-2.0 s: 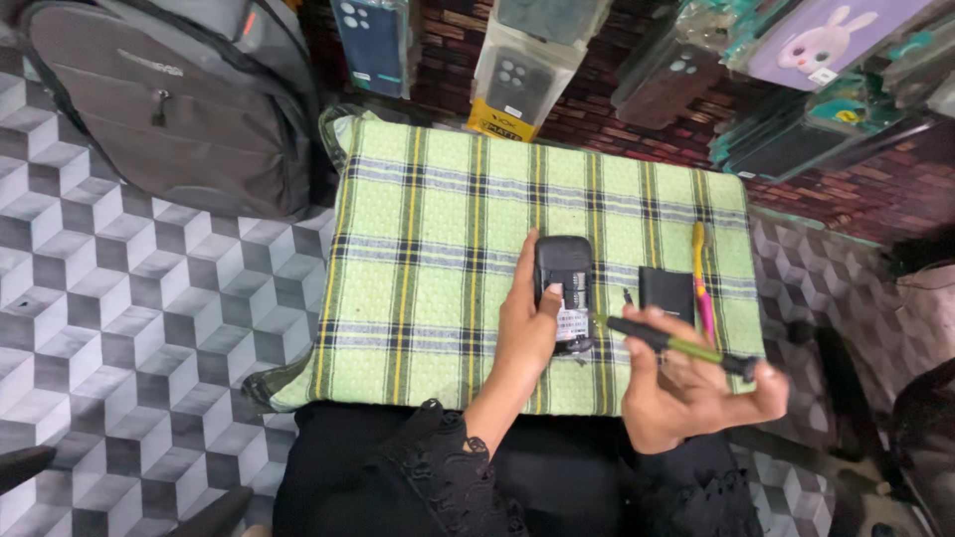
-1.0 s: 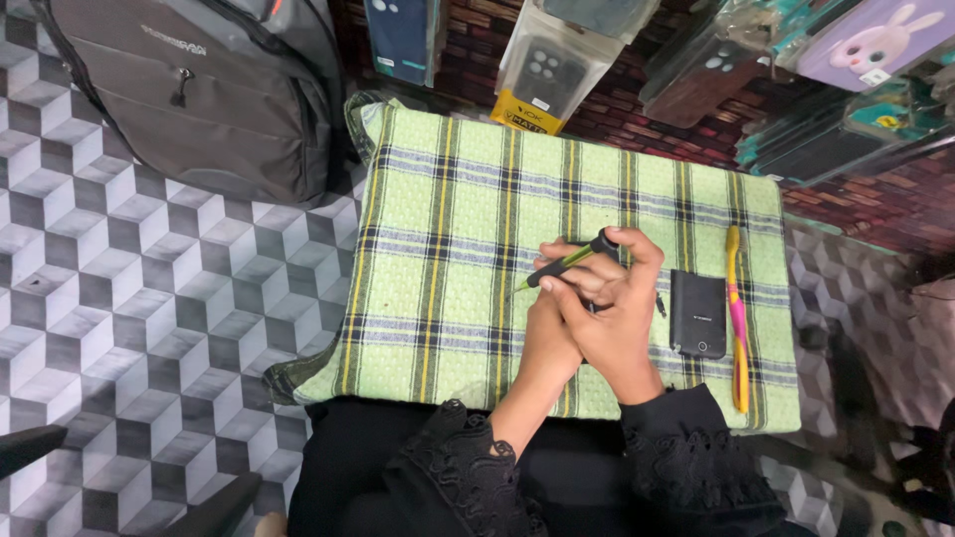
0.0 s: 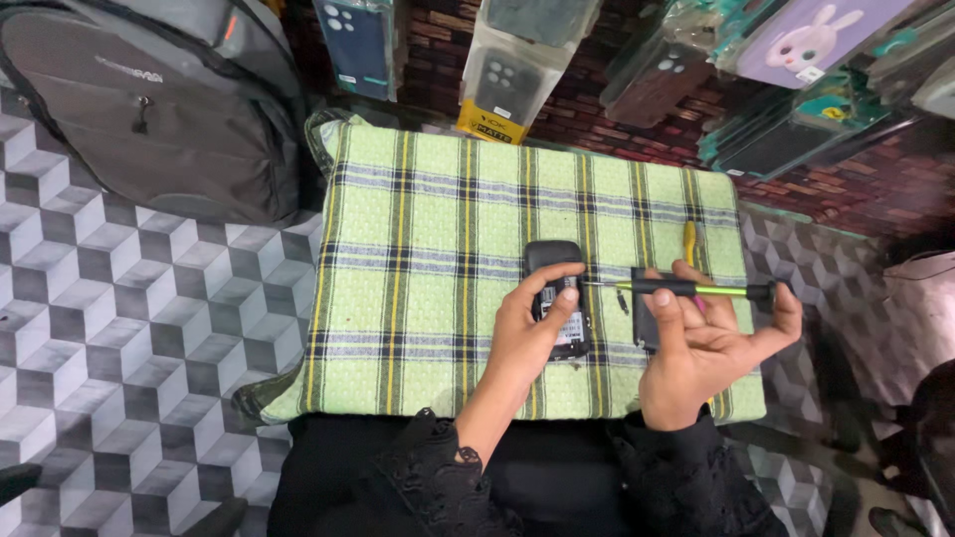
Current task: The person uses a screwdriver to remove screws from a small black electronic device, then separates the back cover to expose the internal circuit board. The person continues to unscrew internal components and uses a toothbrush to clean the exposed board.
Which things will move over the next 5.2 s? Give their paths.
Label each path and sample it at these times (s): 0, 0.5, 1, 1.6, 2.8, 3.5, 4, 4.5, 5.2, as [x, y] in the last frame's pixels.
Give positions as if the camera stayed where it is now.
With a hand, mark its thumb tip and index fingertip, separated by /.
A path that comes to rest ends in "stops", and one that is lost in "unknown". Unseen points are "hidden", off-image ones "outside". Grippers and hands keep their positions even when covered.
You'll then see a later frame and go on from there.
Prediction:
black and green screwdriver: [686, 288] [675, 294] [668, 298] [662, 306] [612, 342] [605, 346] [594, 357] [596, 336] [599, 344]
left hand: [577, 294]/[583, 276] [569, 287]/[579, 287] [565, 288]/[575, 294] [568, 288]/[578, 292] [542, 288]/[500, 237] [542, 289]/[503, 241] [544, 290]/[514, 237] [544, 287]/[521, 240] [541, 288]/[523, 246]
right hand: [662, 290]/[771, 286] [641, 302]/[743, 294] [632, 304]/[732, 293] [634, 308]/[715, 310] [590, 357]/[657, 330] [586, 361]/[650, 334] [578, 366]/[633, 345] [575, 363]/[634, 332] [575, 355]/[648, 335]

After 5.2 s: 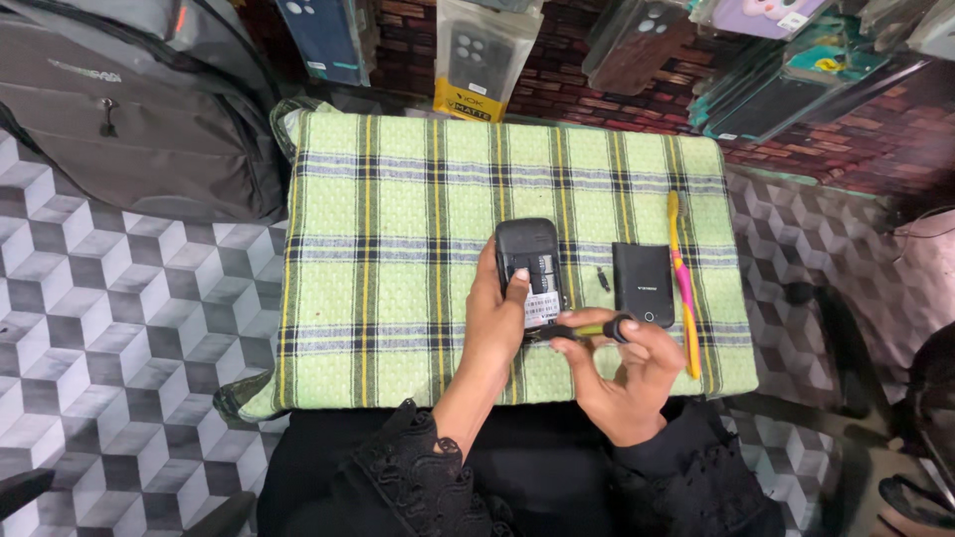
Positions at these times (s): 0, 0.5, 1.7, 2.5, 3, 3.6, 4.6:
black and green screwdriver: [579, 330] [575, 336] [566, 336] [574, 338] [574, 341] [571, 331] [494, 267]
left hand: [525, 274]/[506, 232] [526, 273]/[508, 231] [529, 270]/[500, 221] [529, 272]/[504, 225] [529, 272]/[505, 224] [528, 273]/[504, 223] [552, 290]/[549, 278]
right hand: [557, 341]/[626, 318] [548, 354]/[614, 331] [550, 354]/[608, 335] [544, 350]/[617, 327] [552, 346]/[606, 334] [546, 346]/[604, 324] [490, 280]/[527, 240]

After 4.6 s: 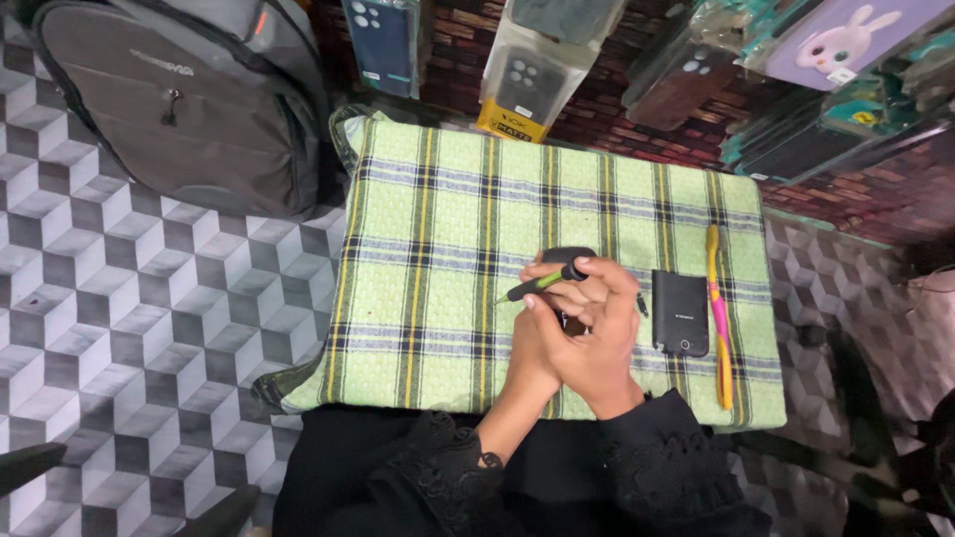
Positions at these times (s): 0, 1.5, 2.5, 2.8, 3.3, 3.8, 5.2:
black and green screwdriver: [542, 282] [689, 284] [680, 293] [693, 293] [621, 339] [610, 341] [602, 349]
left hand: [583, 308]/[578, 296] [580, 290]/[587, 299] [581, 292]/[585, 301] [552, 273]/[583, 293] [552, 293]/[515, 245] [554, 291]/[524, 243] [553, 292]/[548, 256]
right hand: [534, 294]/[578, 258] [672, 297]/[768, 273] [650, 306]/[759, 282] [661, 307]/[771, 282] [605, 356]/[679, 316] [593, 357]/[654, 323] [591, 364]/[642, 339]

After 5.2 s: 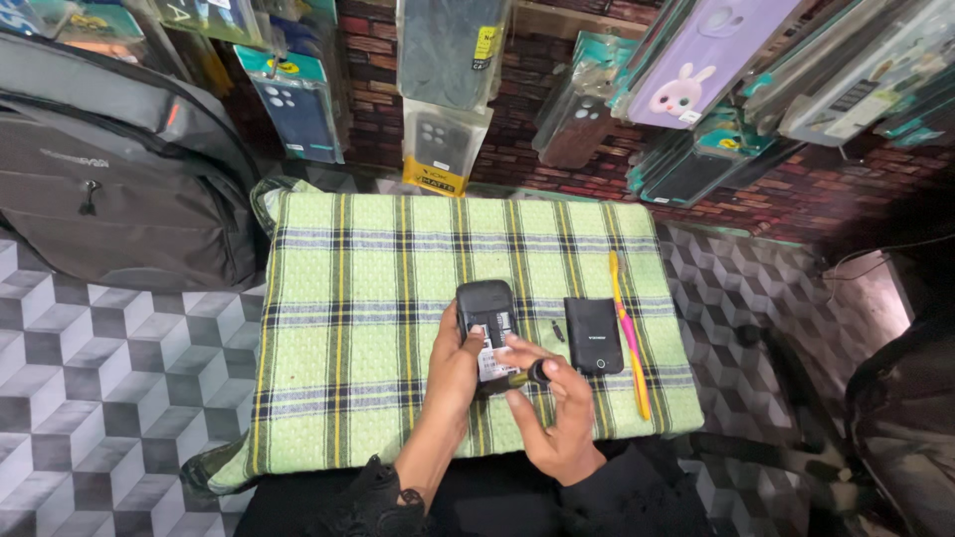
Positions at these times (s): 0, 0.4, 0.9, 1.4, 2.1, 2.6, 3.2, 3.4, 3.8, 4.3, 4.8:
small black mobile phone: [491, 336] [490, 337] [491, 339] [492, 338] [493, 336] [492, 339] [479, 330] [469, 324] [475, 327] [488, 329] [495, 329]
black and green screwdriver: [516, 380] [519, 388] [516, 389] [522, 385] [524, 377] [630, 330] [633, 337] [604, 345] [528, 373] hidden hidden
black phone back cover: [594, 334] [594, 334] [594, 334] [594, 334] [594, 334] [597, 337] [595, 337] [561, 339] [490, 359] [491, 347] [498, 347]
left hand: [478, 330]/[472, 297] [477, 329]/[471, 295] [480, 330]/[473, 294] [478, 332]/[473, 299] [479, 329]/[472, 296] [476, 321]/[475, 298] [449, 305]/[467, 297] [437, 301]/[457, 292] [417, 300]/[452, 289] [432, 303]/[469, 290] [447, 306]/[476, 290]
right hand: [513, 396]/[545, 367] [503, 395]/[551, 375] [510, 403]/[543, 385] [492, 394]/[552, 367] [505, 394]/[556, 362] [580, 355]/[636, 319] [573, 360]/[636, 310] [544, 373]/[607, 316] [474, 398]/[521, 337] [476, 388]/[505, 338] [479, 385]/[502, 335]

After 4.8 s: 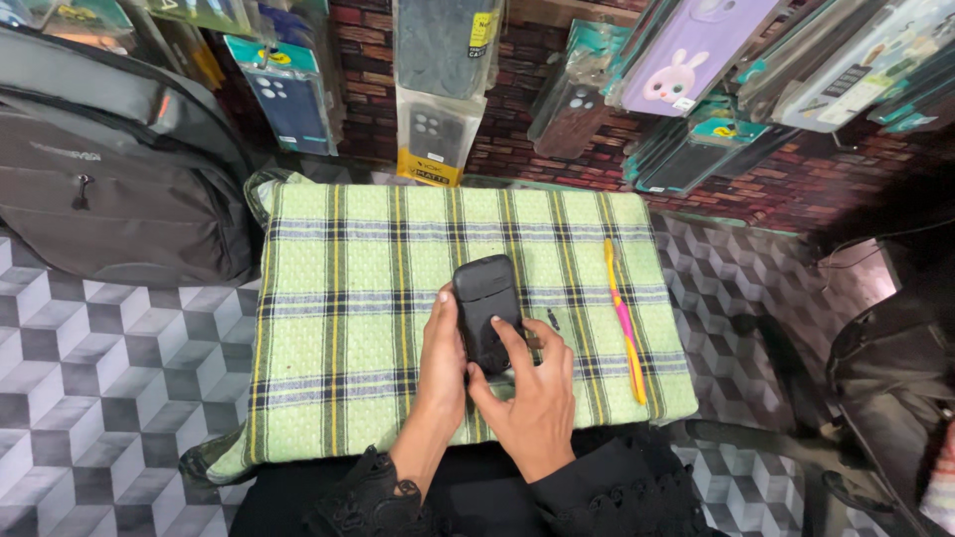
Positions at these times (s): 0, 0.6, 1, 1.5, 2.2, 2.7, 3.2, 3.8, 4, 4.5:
small black mobile phone: [491, 315] [480, 306] [474, 311] [490, 302] [498, 304] [492, 315] [496, 345] [479, 336] stops
black and green screwdriver: hidden hidden [523, 379] [535, 376] [567, 358] [560, 367] [545, 374] [540, 380] [541, 395] [547, 385]
black phone back cover: [494, 331] [483, 324] [479, 328] [494, 321] [503, 323] [494, 334] [494, 367] [482, 356] [484, 359] [485, 351]
left hand: [442, 293]/[471, 277] [435, 287]/[460, 271] [421, 285]/[457, 276] [451, 289]/[474, 268] [493, 306]/[487, 273] [496, 310]/[488, 277] [469, 292]/[510, 312] [442, 291]/[487, 304] [441, 296]/[487, 313] [442, 290]/[490, 297]
right hand: [476, 370]/[497, 320] [466, 373]/[489, 320] [477, 378]/[510, 324] [490, 363]/[525, 316] [520, 351]/[538, 314] [511, 375]/[533, 333] [511, 378]/[518, 351] [485, 407]/[506, 349] [486, 402]/[506, 352] [498, 391]/[513, 345]

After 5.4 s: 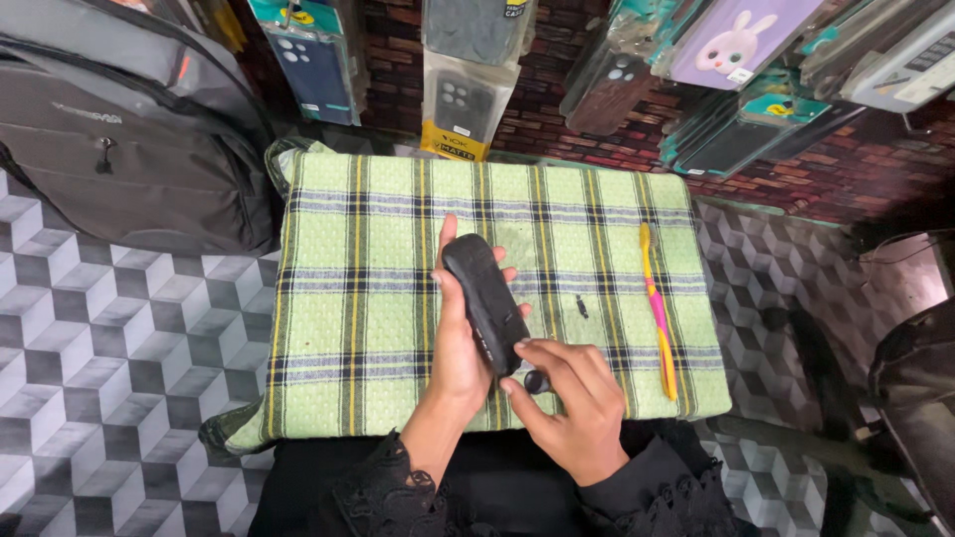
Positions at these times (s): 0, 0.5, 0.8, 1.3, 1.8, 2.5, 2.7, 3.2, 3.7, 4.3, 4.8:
small black mobile phone: [486, 304] [496, 309] [506, 306] [505, 318] [465, 293] [444, 288] [449, 289] [459, 294] [458, 294] [420, 293] [458, 304]
black and green screwdriver: [536, 382] [534, 377] [541, 364] [586, 378] [587, 377] [498, 422] [512, 424] [536, 417] [550, 411] [491, 423] [551, 426]
black phone back cover: [497, 319] [505, 325] [513, 322] [513, 334] [474, 310] [454, 304] [459, 306] [469, 310] [469, 308] [436, 304] [471, 319]
left hand: [429, 272]/[454, 223] [461, 287]/[469, 227] [481, 282]/[481, 226] [459, 290]/[480, 232] [393, 260]/[439, 210] [360, 258]/[411, 201] [369, 255]/[422, 200] [384, 253]/[433, 202] [386, 266]/[426, 210] [350, 284]/[379, 222] [381, 266]/[427, 223]
right hand: [509, 378]/[525, 345] [529, 382]/[530, 348] [532, 377]/[535, 341] [574, 355]/[568, 331] [623, 391]/[583, 368] [495, 427]/[469, 413] [507, 437]/[485, 411] [543, 423]/[511, 407] [552, 421]/[524, 404] [484, 436]/[463, 411] [552, 431]/[525, 424]

